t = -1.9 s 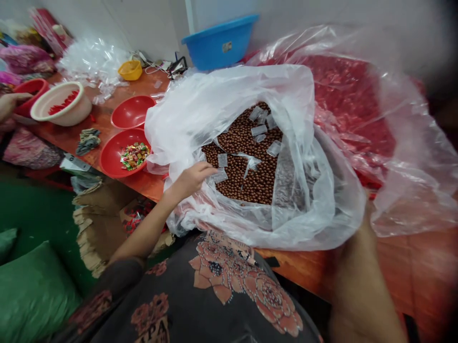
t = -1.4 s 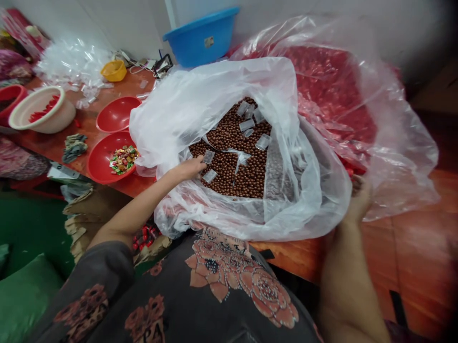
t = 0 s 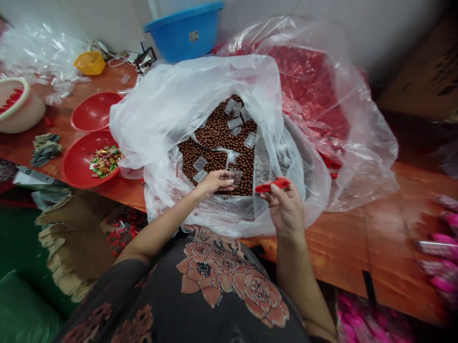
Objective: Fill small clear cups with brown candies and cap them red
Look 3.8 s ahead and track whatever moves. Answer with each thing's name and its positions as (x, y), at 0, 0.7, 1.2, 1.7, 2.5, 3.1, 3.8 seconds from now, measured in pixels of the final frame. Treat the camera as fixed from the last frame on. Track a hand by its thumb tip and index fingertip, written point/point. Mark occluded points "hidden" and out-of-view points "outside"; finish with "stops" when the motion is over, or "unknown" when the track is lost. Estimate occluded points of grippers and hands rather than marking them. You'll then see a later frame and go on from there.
small clear cup: (235, 176) (241, 176) (239, 175) (236, 183) (229, 192) (234, 199) (234, 200)
red plastic cap: (273, 186) (272, 184) (268, 186) (249, 170) (244, 177) (252, 185) (236, 186)
left hand: (236, 182)/(235, 177) (242, 179)/(242, 178) (241, 179)/(236, 175) (234, 188)/(234, 182) (226, 197)/(229, 190) (230, 204)/(233, 195) (231, 206)/(235, 199)
right hand: (271, 187)/(278, 179) (279, 187)/(278, 181) (272, 188)/(274, 175) (246, 185)/(242, 174) (235, 195)/(233, 189) (251, 189)/(251, 172) (241, 199)/(236, 179)

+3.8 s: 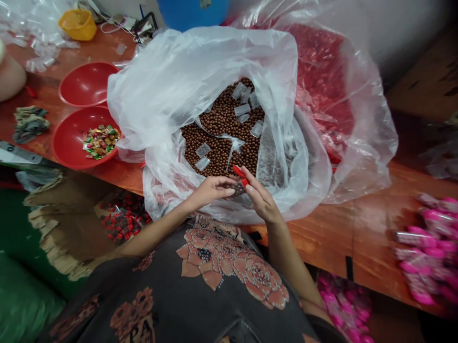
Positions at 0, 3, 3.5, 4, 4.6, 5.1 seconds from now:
small clear cup: (238, 188) hidden (136, 177) stops
red plastic cap: (240, 174) hidden (135, 169) stops
small clear cup: (203, 163) (203, 163) (205, 167) (213, 173) (229, 177) (234, 175)
red plastic cap: hidden hidden hidden (374, 185) (307, 188) (275, 185)
left hand: (236, 193)/(239, 186) (128, 157)/(134, 156) (204, 174)/(211, 167) (217, 170)/(215, 167) (230, 176)/(229, 175) (233, 178)/(234, 166)

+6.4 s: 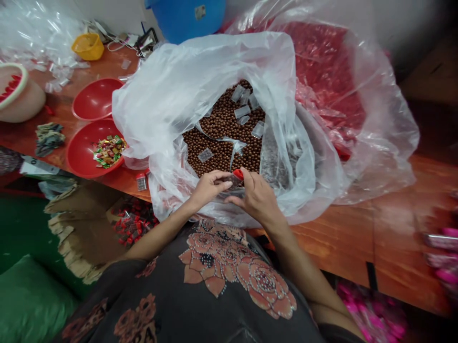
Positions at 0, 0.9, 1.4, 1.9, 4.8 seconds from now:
small clear cup: (234, 184) (235, 189) (235, 193) (231, 197) (141, 184)
red plastic cap: (238, 174) (238, 180) (237, 184) (231, 185) (140, 175)
small clear cup: (205, 155) (205, 155) (205, 155) (205, 155) (220, 162)
left hand: (232, 184)/(235, 176) (233, 190)/(237, 183) (232, 191)/(235, 185) (232, 179)/(234, 181) (221, 165)/(222, 159)
right hand: (229, 192)/(239, 168) (229, 196)/(236, 174) (230, 197)/(237, 175) (222, 203)/(224, 179) unknown

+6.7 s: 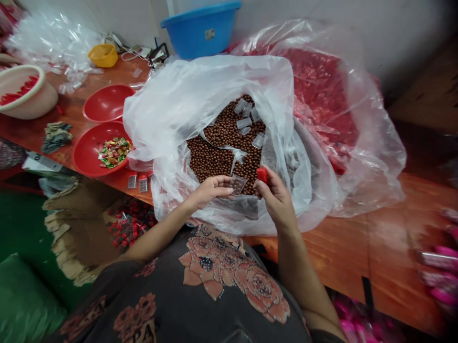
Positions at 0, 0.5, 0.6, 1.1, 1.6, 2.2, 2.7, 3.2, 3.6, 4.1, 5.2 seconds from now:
small clear cup: (238, 184) (237, 185) (237, 186) (234, 190) (228, 198) (229, 199) (218, 191) (227, 197) (225, 193) (226, 200) (195, 210)
red plastic cap: (262, 175) (245, 179) (242, 179) (240, 184) (231, 187) (229, 188) (225, 182) (230, 186) (236, 182) (228, 190) (191, 201)
left hand: (235, 191)/(239, 182) (233, 191)/(237, 181) (233, 192)/(237, 182) (231, 194)/(235, 185) (226, 172)/(239, 182) (228, 176)/(235, 177) (217, 169)/(227, 178) (226, 176)/(237, 193) (222, 168)/(237, 178) (229, 174)/(233, 192) (197, 197)/(199, 184)
right hand: (259, 182)/(260, 165) (248, 187)/(244, 171) (247, 187)/(243, 172) (240, 193)/(239, 178) (223, 202)/(230, 183) (221, 206)/(226, 184) (241, 181)/(239, 182) (230, 191)/(225, 186) (246, 188)/(242, 183) (221, 208)/(228, 182) (197, 226)/(194, 195)

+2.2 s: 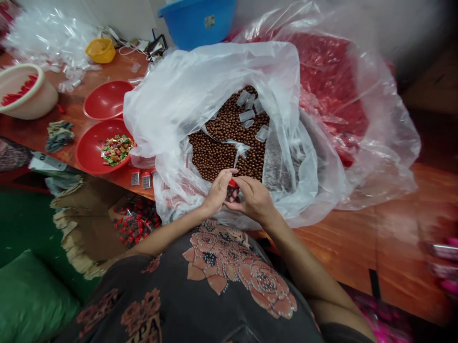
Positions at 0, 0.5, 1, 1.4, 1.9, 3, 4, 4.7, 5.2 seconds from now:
small clear cup: (233, 193) (221, 186) (230, 192) (228, 188) (230, 195) (199, 206) hidden hidden hidden
red plastic cap: (233, 183) (228, 176) (233, 181) (239, 176) (231, 185) (194, 197) hidden hidden hidden
left hand: (231, 171)/(238, 172) (220, 164)/(230, 173) (229, 170)/(240, 187) (225, 162)/(240, 173) (232, 169)/(236, 187) (200, 192)/(201, 180) (116, 186)/(113, 178) (246, 117)/(244, 106) (219, 107)/(222, 101)
right hand: (225, 201)/(229, 178) (245, 176)/(242, 177) (233, 185)/(228, 180) (249, 182)/(246, 178) (224, 203)/(231, 177) (201, 222)/(197, 190) (252, 189)/(259, 172) (288, 148)/(284, 130) (315, 135)/(304, 133)

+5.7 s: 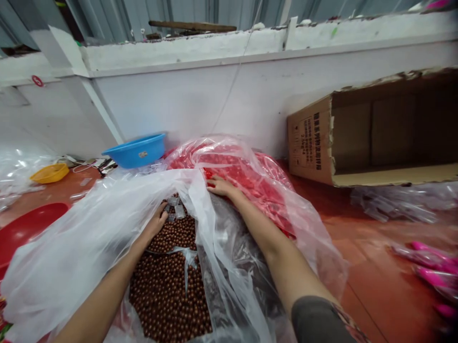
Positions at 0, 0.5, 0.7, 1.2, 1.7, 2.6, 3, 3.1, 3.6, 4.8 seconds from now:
small clear cup: hidden hidden hidden hidden (170, 272) (158, 301) (163, 318) (170, 314) (181, 319) outside
red plastic cap: hidden hidden hidden hidden hidden outside outside outside (214, 339) (185, 339)
left hand: (167, 210)/(169, 203) (169, 213)/(172, 206) (174, 223)/(178, 214) (184, 259)/(186, 246) (169, 275)/(168, 268) (155, 301)/(151, 295) (160, 316)/(162, 306) (168, 316)/(168, 307) (179, 332)/(182, 313) outside/(186, 335)
right hand: (211, 183)/(212, 180) (239, 202)/(238, 196) (250, 210)/(249, 202) (278, 231)/(276, 223) unknown

